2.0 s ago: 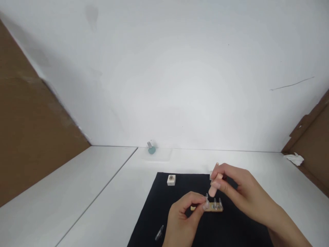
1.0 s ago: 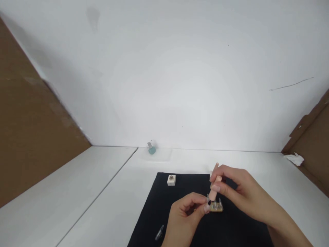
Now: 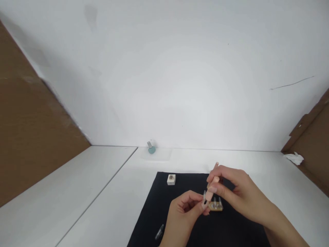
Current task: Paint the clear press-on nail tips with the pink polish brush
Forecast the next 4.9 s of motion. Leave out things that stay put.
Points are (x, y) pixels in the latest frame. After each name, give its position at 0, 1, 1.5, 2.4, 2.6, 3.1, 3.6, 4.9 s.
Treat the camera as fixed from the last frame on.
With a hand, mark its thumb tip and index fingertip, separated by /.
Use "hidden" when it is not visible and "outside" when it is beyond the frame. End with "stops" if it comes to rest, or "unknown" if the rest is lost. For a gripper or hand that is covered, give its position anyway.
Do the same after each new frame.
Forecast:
pink-handled polish brush: (211, 191) (214, 189) (213, 188) (213, 192) (215, 178) (215, 176) (232, 164) (239, 166)
clear nail tip on a small stand: (205, 199) (207, 201) (209, 205) (209, 206) (209, 203) (207, 202) (201, 204) (207, 233)
left hand: (211, 199)/(207, 203) (209, 202)/(207, 207) (210, 204)/(209, 209) (209, 204)/(208, 211) (209, 207)/(208, 210) (213, 204)/(207, 206) (201, 203)/(202, 208) unknown
right hand: (209, 181)/(210, 186) (210, 181)/(212, 187) (210, 178)/(213, 186) (209, 185)/(213, 192) (212, 172)/(213, 178) (213, 170)/(213, 176) (232, 157)/(232, 161) (241, 158)/(239, 160)

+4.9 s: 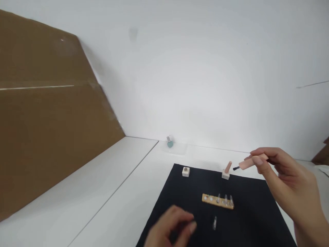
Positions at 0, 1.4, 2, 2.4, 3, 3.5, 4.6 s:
pink-handled polish brush: (252, 162) (226, 171) (225, 166) (229, 165) (232, 159) (231, 161) (226, 163)
white square polish bottle: (186, 172) (207, 169) (210, 173) (213, 175) (220, 171) (220, 172) (214, 172)
right hand: (254, 154)/(253, 157) (233, 174)/(225, 169) (229, 160)/(226, 162) (231, 159)/(231, 161) (241, 152)/(232, 144) (234, 152)/(229, 152) (226, 156)/(226, 159)

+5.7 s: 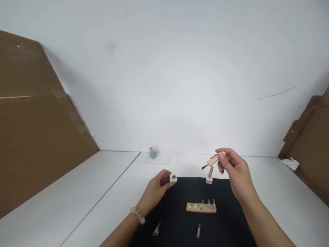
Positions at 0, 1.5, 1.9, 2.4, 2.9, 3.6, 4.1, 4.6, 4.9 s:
pink-handled polish brush: (214, 159) (204, 168) (209, 165) (205, 166) (212, 159) (213, 159) (218, 156) stops
white square polish bottle: (173, 178) (192, 170) (195, 172) (192, 172) (186, 171) (171, 181) stops
left hand: (175, 181)/(173, 177) (190, 173)/(193, 164) (195, 175)/(199, 164) (192, 174)/(197, 165) (186, 175)/(185, 170) (171, 183)/(171, 178) unknown
right hand: (219, 151)/(215, 153) (206, 168)/(203, 167) (210, 161)/(209, 160) (206, 161)/(207, 163) (214, 153)/(214, 157) (217, 150)/(216, 156) (223, 147)/(220, 152) stops

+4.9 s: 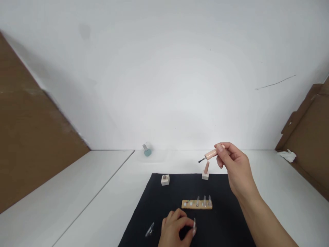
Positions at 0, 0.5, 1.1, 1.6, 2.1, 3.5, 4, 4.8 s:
pink-handled polish brush: (212, 154) (216, 156) (212, 162) (214, 159) (213, 161) (212, 162) (210, 165) (210, 162)
clear nail tip on a small stand: (194, 226) (193, 178) (196, 167) (199, 170) (200, 173) (204, 176) (204, 177) (201, 175)
left hand: (190, 227)/(194, 230) (192, 178)/(194, 178) (197, 167)/(197, 167) (198, 172)/(198, 171) (199, 174)/(200, 174) (201, 175)/(203, 177) (201, 175)/(204, 178) (204, 175)/(200, 175)
right hand: (217, 143)/(214, 149) (221, 146)/(215, 144) (216, 157)/(212, 148) (217, 154)/(214, 147) (217, 154)/(213, 149) (214, 158)/(211, 153) (211, 161)/(209, 157) (214, 156)/(210, 153)

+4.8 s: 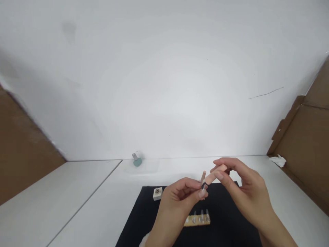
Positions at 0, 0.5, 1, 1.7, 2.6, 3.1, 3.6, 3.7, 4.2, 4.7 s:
pink-handled polish brush: (214, 176) (215, 176) (217, 173) (218, 168) (220, 174) (224, 177) (221, 173) (218, 180) (217, 178) (240, 158)
clear nail tip on a small stand: (204, 189) (202, 185) (201, 184) (203, 191) (209, 195) (208, 192) (209, 192) (207, 191) (210, 195) (193, 217)
left hand: (207, 189)/(202, 189) (206, 187)/(201, 187) (207, 187)/(201, 188) (208, 193)/(204, 192) (208, 195)/(209, 197) (208, 192)/(206, 193) (206, 191)/(207, 194) (206, 190)/(207, 194) (208, 193)/(209, 195) (196, 215)/(194, 216)
right hand: (218, 169)/(215, 166) (218, 170)/(215, 167) (219, 169)/(216, 166) (221, 164)/(218, 161) (221, 165)/(219, 162) (227, 169)/(225, 165) (222, 168)/(218, 166) (219, 172)/(216, 169) (218, 170)/(216, 168) (244, 153)/(243, 150)

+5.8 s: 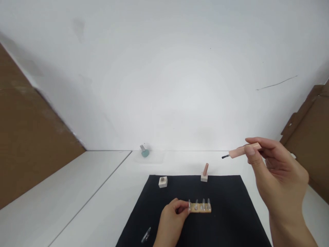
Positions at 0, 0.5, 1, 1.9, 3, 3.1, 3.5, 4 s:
pink-handled polish brush: (243, 151) (236, 151) (221, 157) (211, 169) (202, 169) (200, 169) (201, 167) (203, 164)
white square polish bottle: (163, 182) (163, 182) (163, 182) (193, 173) (189, 172) (188, 172) (187, 170) (186, 175)
left hand: (191, 206)/(192, 211) (190, 221)/(186, 203) unknown
right hand: (246, 144)/(247, 142) (239, 144)/(239, 143) (224, 150)/(225, 150) (216, 169)/(211, 161) (206, 169)/(200, 164) (204, 169)/(198, 164) (203, 165)/(201, 165) (206, 161)/(202, 154)

